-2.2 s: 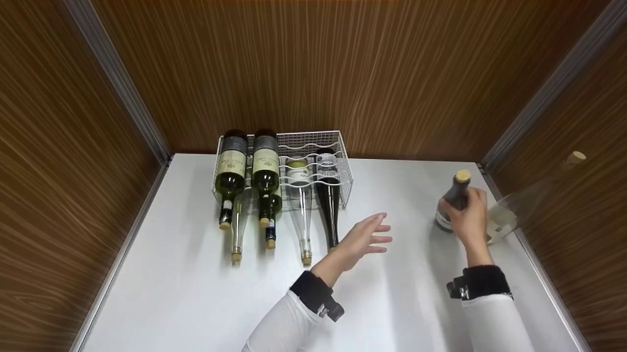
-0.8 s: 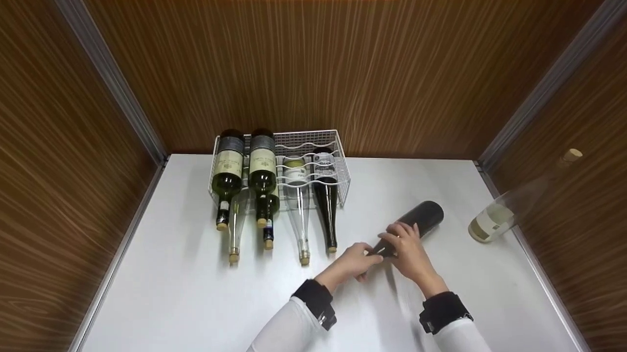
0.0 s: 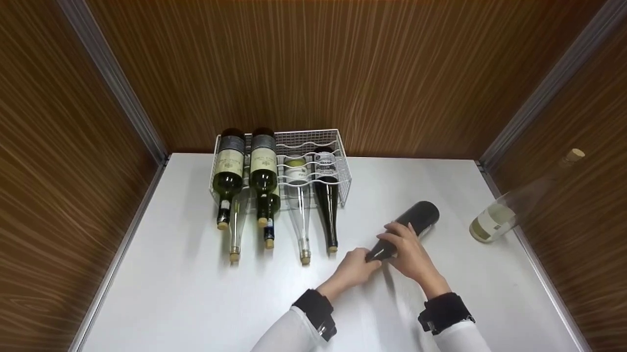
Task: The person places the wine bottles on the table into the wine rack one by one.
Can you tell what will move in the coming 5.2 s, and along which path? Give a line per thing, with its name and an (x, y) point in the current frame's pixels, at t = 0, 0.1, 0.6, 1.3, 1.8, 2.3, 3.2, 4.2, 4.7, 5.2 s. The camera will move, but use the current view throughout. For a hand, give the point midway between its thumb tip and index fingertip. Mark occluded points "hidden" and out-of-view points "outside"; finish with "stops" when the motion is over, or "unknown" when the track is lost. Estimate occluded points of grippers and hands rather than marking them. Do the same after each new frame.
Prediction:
dark glass wine bottle with white label: (406, 228) (404, 227) (390, 207) (365, 184) (343, 174) (316, 170) (296, 172) stops
left hand: (383, 260) (383, 260) (375, 247) (357, 227) (341, 221) (321, 217) (308, 213) (308, 207) stops
right hand: (387, 244) (387, 243) (388, 228) (388, 214) (376, 214) unknown

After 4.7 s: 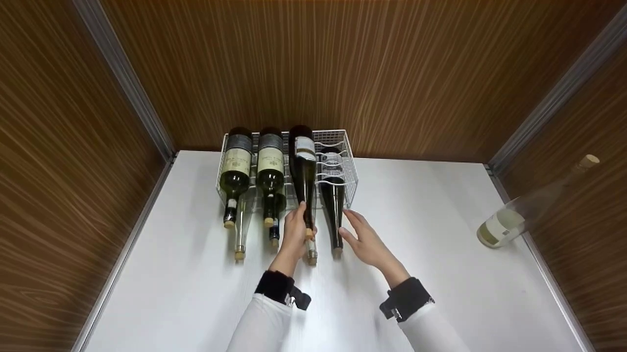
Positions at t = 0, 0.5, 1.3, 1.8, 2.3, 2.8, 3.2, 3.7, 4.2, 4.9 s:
clear glass wine bottle: (528, 208) (528, 208) (528, 208) (528, 208) (528, 208) (528, 208) (528, 208) (528, 208) (529, 208) (512, 212)
left hand: (312, 206) (313, 206) (329, 226) (353, 224) (369, 223) (375, 224) (379, 224) (388, 224) (401, 221) (415, 223)

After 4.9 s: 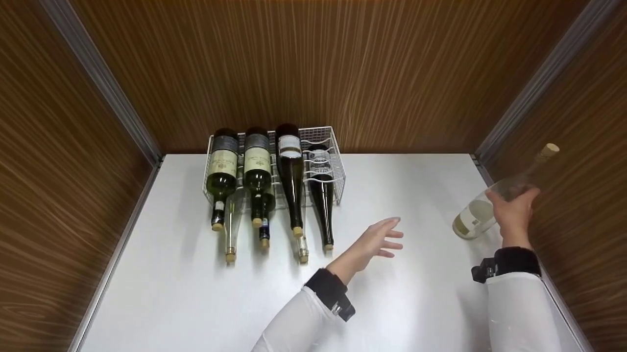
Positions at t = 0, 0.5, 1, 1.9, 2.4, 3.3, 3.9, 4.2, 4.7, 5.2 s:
clear glass wine bottle: (496, 200) (477, 203) (451, 206) (424, 229) (420, 231) (401, 213) (379, 189) (371, 180) (352, 170) (327, 165)
left hand: (403, 216) (405, 215) (401, 211) (392, 226) (391, 248) (383, 246) (370, 233) (365, 228) (354, 220) (339, 213)
right hand: (514, 184) (490, 186) (455, 199) (411, 229) (404, 239) (404, 228) (402, 224) (397, 220) (379, 212) (367, 208)

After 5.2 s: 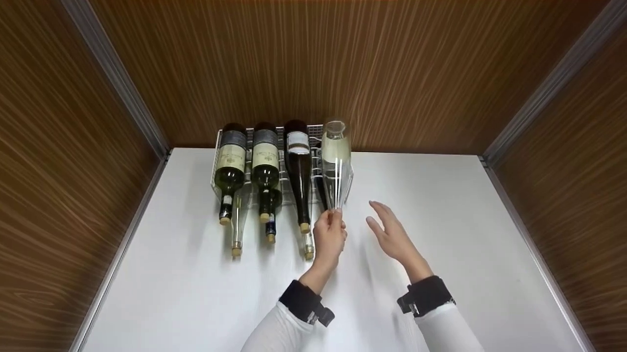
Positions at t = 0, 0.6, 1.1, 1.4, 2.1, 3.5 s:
left hand: (346, 210) (345, 206) (346, 199) (348, 197) (344, 193) (348, 192)

